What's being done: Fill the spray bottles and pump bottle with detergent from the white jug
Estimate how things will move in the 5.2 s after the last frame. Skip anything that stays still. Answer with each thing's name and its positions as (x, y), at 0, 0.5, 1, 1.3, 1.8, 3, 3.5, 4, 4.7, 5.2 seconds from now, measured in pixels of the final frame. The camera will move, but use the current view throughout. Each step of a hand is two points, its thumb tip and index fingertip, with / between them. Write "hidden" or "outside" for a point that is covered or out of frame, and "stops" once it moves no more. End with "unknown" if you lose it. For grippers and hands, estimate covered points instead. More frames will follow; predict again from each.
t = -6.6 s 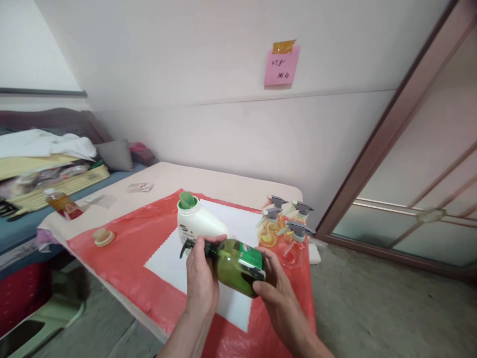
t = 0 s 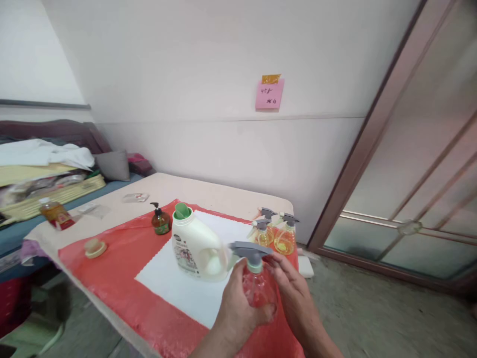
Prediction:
pink spray bottle: (258, 288) (232, 292) (220, 292) (222, 289) (224, 296) (240, 270) (217, 226) (194, 204) (170, 191) (190, 204)
grey spray trigger head: (250, 253) (173, 271) (164, 267) (163, 268) (166, 269) (122, 263) (136, 252) (137, 246) (135, 247) (132, 246)
left hand: (275, 305)/(255, 261) (205, 265)/(206, 245) (196, 252)/(202, 256) (195, 253)/(200, 259) (199, 254)/(201, 263) (144, 242)/(154, 250) (154, 239)/(165, 247) (147, 239)/(162, 249) (146, 241)/(157, 245) (141, 241)/(154, 245)
right hand: (272, 266)/(264, 254) (248, 272)/(219, 290) (244, 280)/(220, 274) (249, 296)/(235, 267) (249, 276)/(223, 275) (259, 267)/(246, 256) (227, 227)/(231, 212) (193, 206)/(204, 183) (163, 191)/(173, 169) (185, 207)/(206, 177)

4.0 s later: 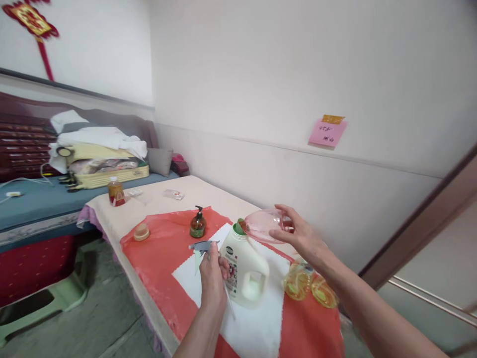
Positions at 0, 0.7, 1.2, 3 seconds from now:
pink spray bottle: (267, 225) (252, 207) (268, 224) (266, 315)
grey spray trigger head: (203, 247) (200, 246) (200, 245) (220, 259)
left hand: (215, 243)/(221, 257) (211, 244)/(216, 250) (209, 244)/(215, 250) (235, 260)/(244, 265)
right hand: (272, 228)/(276, 207) (250, 207)/(255, 187) (270, 228)/(284, 203) (290, 305)/(263, 309)

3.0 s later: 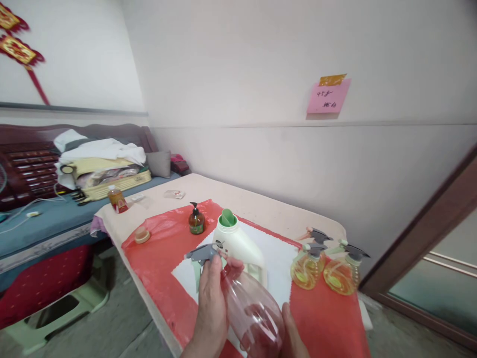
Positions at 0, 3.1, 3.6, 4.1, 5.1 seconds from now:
pink spray bottle: (252, 313) (180, 231) stops
grey spray trigger head: (204, 255) (177, 214) stops
yellow ribbed spray bottle: (306, 271) (306, 271) (306, 271) (308, 269) (255, 309)
grey and green spray trigger head: (313, 250) (313, 250) (313, 250) (316, 250) (204, 272)
left hand: (214, 255)/(229, 259) (182, 244)/(170, 237) (311, 312)/(308, 293) (329, 276)/(312, 256) (230, 255)/(236, 270)

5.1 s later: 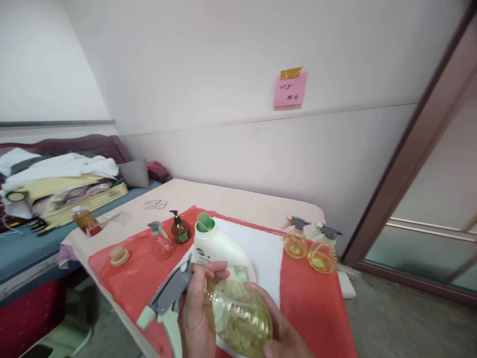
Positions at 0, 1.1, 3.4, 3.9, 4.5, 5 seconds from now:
yellow ribbed spray bottle: (238, 316) (239, 323) (223, 215) (268, 272) (242, 297) (248, 313)
grey and green spray trigger head: (168, 295) (176, 293) (84, 292) (115, 283) (175, 281) (186, 281)
left hand: (202, 267)/(212, 281) (207, 268)/(216, 282) (131, 257)/(150, 262) (148, 254)/(164, 260) (193, 261)/(210, 266) (209, 264)/(217, 272)
right hand: (275, 338)/(244, 286) (264, 303)/(237, 290) (218, 216)/(238, 188) (285, 268)/(275, 258) (268, 304)/(263, 276) (269, 295)/(248, 309)

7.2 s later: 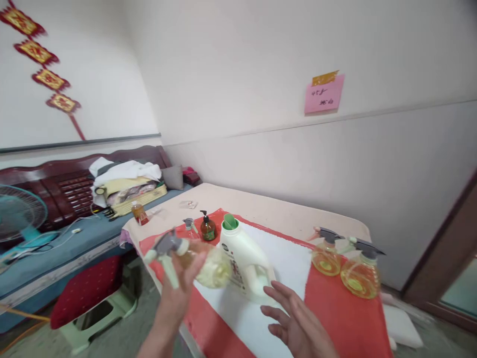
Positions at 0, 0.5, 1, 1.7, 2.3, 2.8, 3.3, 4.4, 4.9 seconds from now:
yellow ribbed spray bottle: (207, 265) (176, 251) (180, 253) stops
grey and green spray trigger head: (165, 247) (169, 237) (174, 237) stops
yellow spray bottle with grey trigger: (360, 274) (360, 274) (360, 274) (360, 274) (360, 274) (360, 274) (362, 270) (282, 319) hidden
white detergent jug: (245, 260) (245, 260) (245, 260) (246, 262) (269, 269) (268, 257) stops
left hand: (202, 256)/(191, 246) (181, 242)/(172, 241) (176, 262)/(164, 261) (218, 242)/(224, 243) (238, 247)/(245, 248) (226, 249)/(225, 243) (238, 256)/(235, 247) (280, 301)/(279, 292) unknown
right hand: (292, 292)/(275, 284) (288, 285)/(276, 284) (301, 281)/(292, 281) (276, 280)/(274, 264) (293, 296)/(289, 282) (367, 272)/(363, 270) (358, 268)/(370, 263) (295, 347)/(294, 295) unknown

